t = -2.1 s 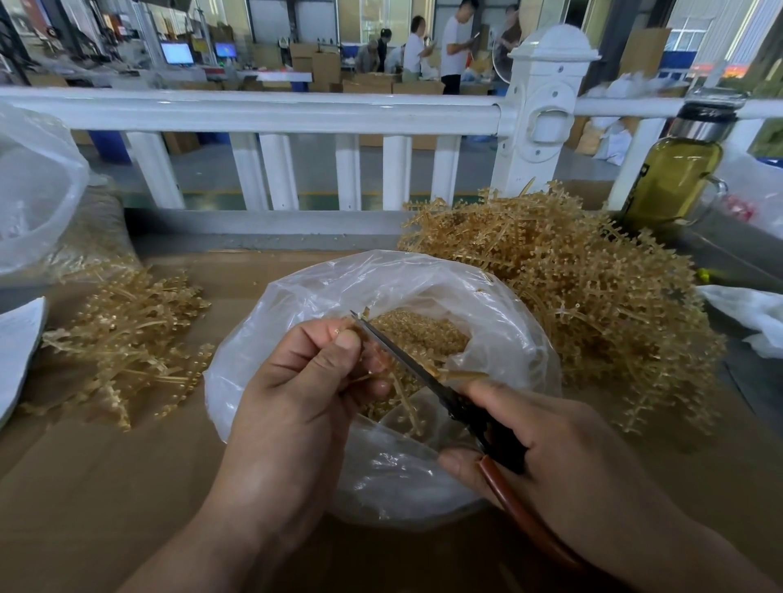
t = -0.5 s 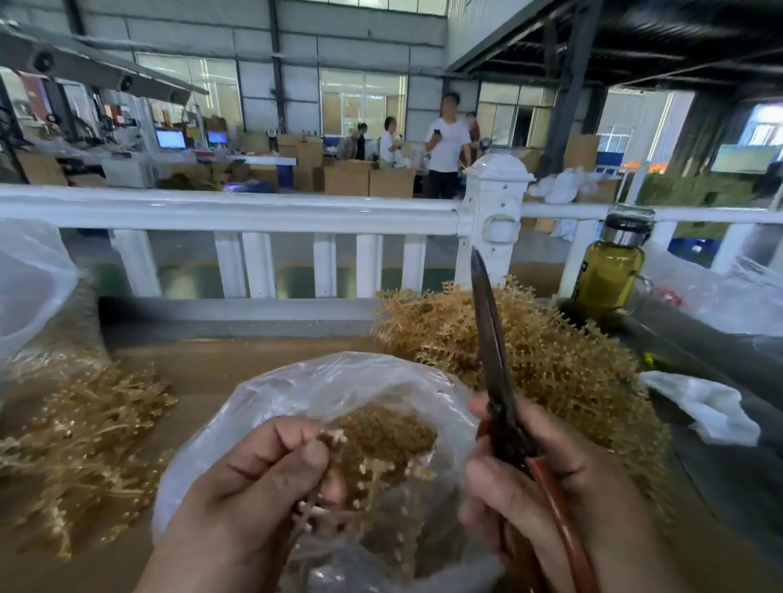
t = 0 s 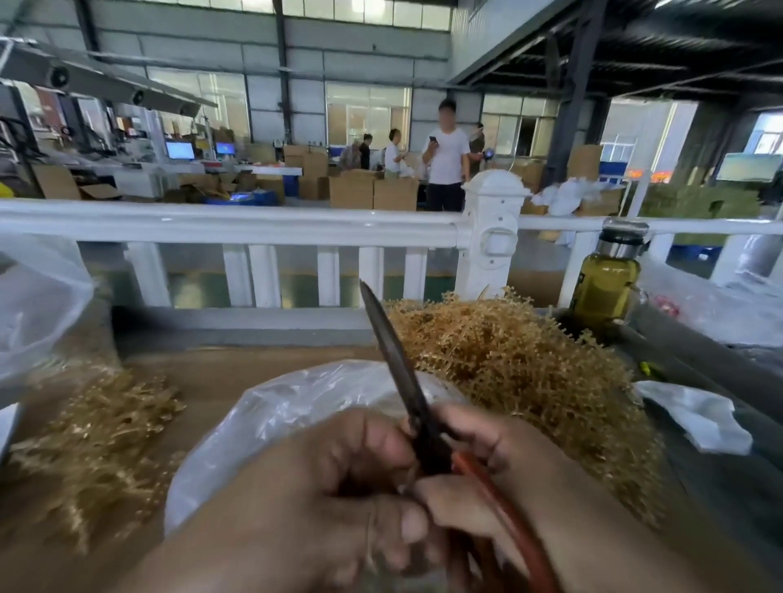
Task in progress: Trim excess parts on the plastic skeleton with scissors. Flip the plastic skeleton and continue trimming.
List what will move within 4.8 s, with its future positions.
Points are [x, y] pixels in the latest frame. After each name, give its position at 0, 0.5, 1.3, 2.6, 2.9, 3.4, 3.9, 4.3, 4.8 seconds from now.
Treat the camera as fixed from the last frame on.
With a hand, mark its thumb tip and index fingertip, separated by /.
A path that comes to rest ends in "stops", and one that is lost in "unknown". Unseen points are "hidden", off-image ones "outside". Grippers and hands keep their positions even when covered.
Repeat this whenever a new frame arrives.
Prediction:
red-handled scissors: [462, 412] [443, 397] [463, 396] [429, 456] [420, 475] [421, 492] [426, 494] stops
golden plastic skeleton sprig: [364, 493] [371, 497] [374, 445] [298, 441] [281, 431] [292, 432] [305, 437] stops

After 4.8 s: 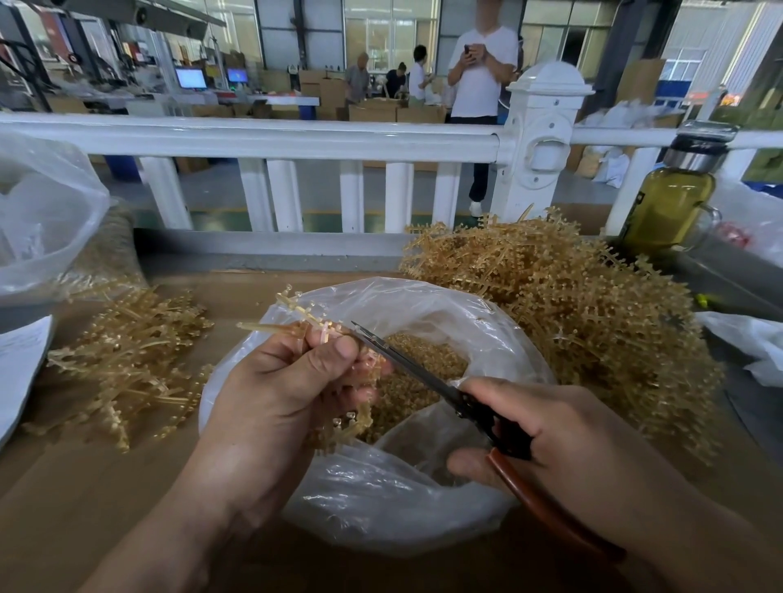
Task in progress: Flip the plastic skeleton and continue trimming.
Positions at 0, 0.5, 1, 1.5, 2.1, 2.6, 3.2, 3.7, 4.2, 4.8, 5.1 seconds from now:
golden plastic skeleton sprig: [340, 345] [336, 346] [337, 345] [339, 345] [338, 344] [352, 350] [352, 348] [356, 356] [360, 366] [362, 367] [355, 384]
left hand: [351, 345]/[355, 348] [349, 343]/[354, 339] [349, 346]/[353, 344] [350, 347]/[354, 347] [348, 344]/[354, 351] [359, 351]/[362, 350] [357, 350]/[363, 358] [361, 351]/[370, 360] [364, 358]/[365, 368] [360, 356]/[367, 367] [346, 333]/[369, 369]
right hand: [454, 476]/[464, 420] [449, 464]/[461, 426] [447, 460]/[473, 433] [452, 460]/[469, 422] [448, 469]/[473, 437] [446, 464]/[465, 429] [452, 462]/[469, 430] [457, 466]/[465, 421] [460, 463]/[461, 406] [458, 455]/[463, 416] [455, 460]/[457, 418]

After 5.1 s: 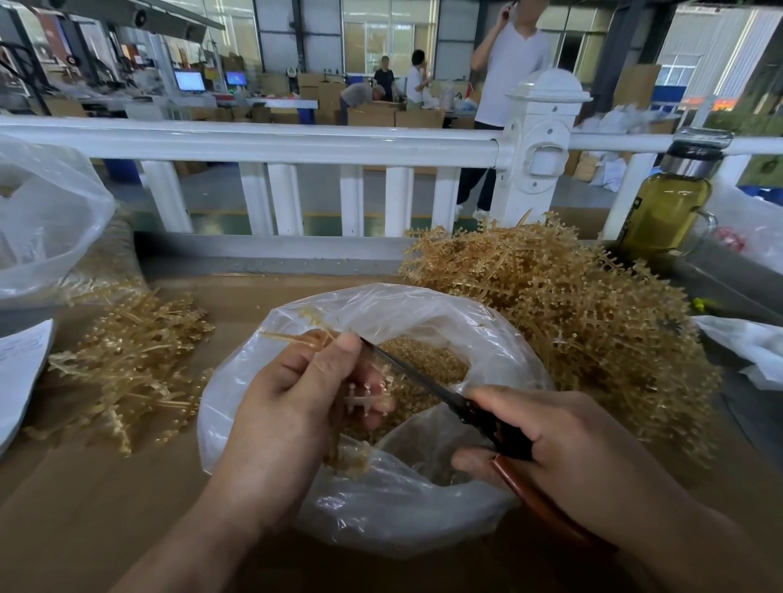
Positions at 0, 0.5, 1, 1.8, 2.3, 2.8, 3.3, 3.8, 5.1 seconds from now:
golden plastic skeleton sprig: [358, 389] [363, 379] [366, 386] [376, 392] [378, 392] [376, 393] [384, 398] [376, 405] [376, 410]
left hand: [350, 338]/[372, 374] [355, 337]/[351, 351] [360, 346]/[361, 353] [376, 349]/[375, 362] [366, 355]/[369, 361] [382, 347]/[373, 355] [374, 362]/[376, 358] [358, 341]/[361, 362] [359, 346]/[364, 365]
right hand: [457, 463]/[459, 422] [455, 469]/[450, 394] [461, 471]/[457, 389] [461, 459]/[462, 399] [462, 455]/[467, 428] [453, 462]/[455, 415] [459, 456]/[459, 409] [451, 458]/[453, 418] [440, 460]/[444, 415]

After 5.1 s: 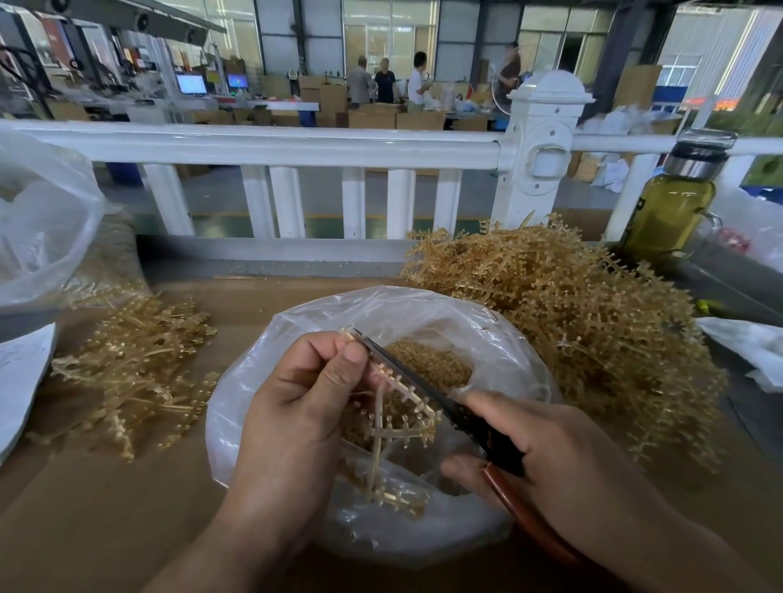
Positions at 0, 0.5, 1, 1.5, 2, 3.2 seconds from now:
golden plastic skeleton sprig: [382, 416] [383, 415] [381, 418] [390, 414] [387, 422] [387, 431]
left hand: [364, 350]/[370, 370] [363, 355]/[371, 371] [370, 344]/[366, 342] [355, 349]/[373, 355] [362, 352]/[361, 343] [358, 354]/[369, 367]
right hand: [448, 467]/[450, 420] [447, 462]/[455, 423] [452, 464]/[449, 407] [449, 471]/[448, 400] [447, 477]/[446, 397] [452, 460]/[466, 437]

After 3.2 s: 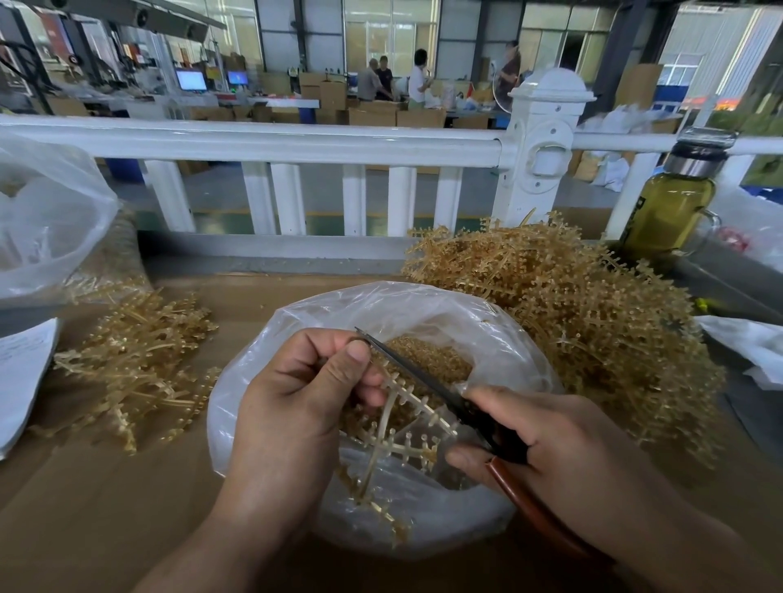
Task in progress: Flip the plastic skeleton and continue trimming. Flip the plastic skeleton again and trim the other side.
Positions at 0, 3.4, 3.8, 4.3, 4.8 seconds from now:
red-handled scissors: [470, 413] [495, 406] [495, 417] [501, 422] [498, 430]
golden plastic skeleton sprig: [388, 425] [301, 319] [312, 319] [336, 330] [347, 338]
left hand: [359, 350]/[370, 362] [355, 359]/[345, 335] [375, 371]/[355, 335] [397, 389]/[369, 360] [387, 400]/[383, 359]
right hand: [452, 455]/[466, 432] [458, 490]/[442, 412] [485, 493]/[453, 401] [492, 485]/[472, 422] [487, 499]/[464, 428]

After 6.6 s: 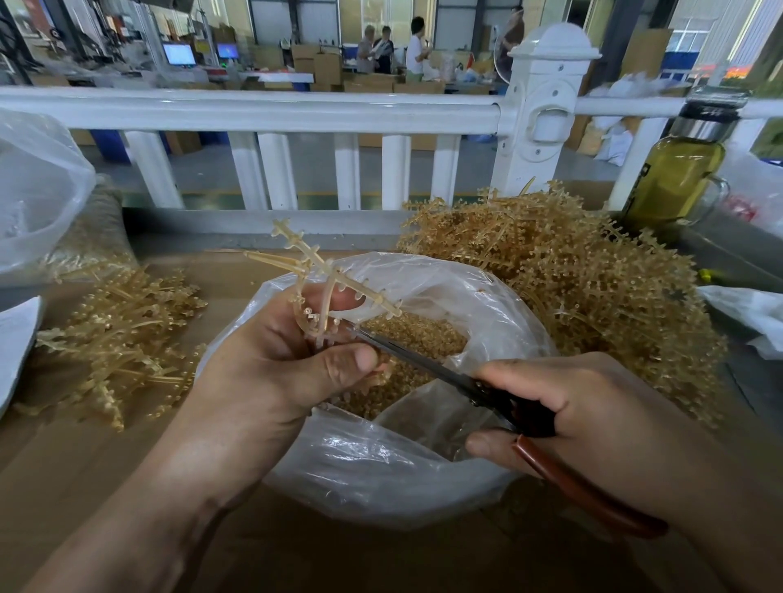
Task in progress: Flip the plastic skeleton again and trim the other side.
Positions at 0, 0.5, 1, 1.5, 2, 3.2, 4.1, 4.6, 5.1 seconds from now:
golden plastic skeleton sprig: [327, 302] [325, 302] [319, 301] [324, 306] [333, 310] [332, 309] [336, 311] [339, 307] [344, 308]
left hand: [370, 359]/[367, 313] [373, 360]/[363, 313] [360, 339]/[358, 335] [366, 343]/[364, 345] [381, 359]/[370, 355] [350, 337]/[360, 352] [351, 337]/[367, 356] [362, 333]/[358, 354] [360, 338]/[359, 358]
right hand: [469, 446]/[488, 420] [472, 450]/[483, 416] [467, 438]/[476, 402] [471, 447]/[480, 408] [470, 442]/[487, 414] [466, 442]/[486, 414] [467, 439]/[500, 422] [469, 441]/[488, 413] [468, 443]/[478, 414]

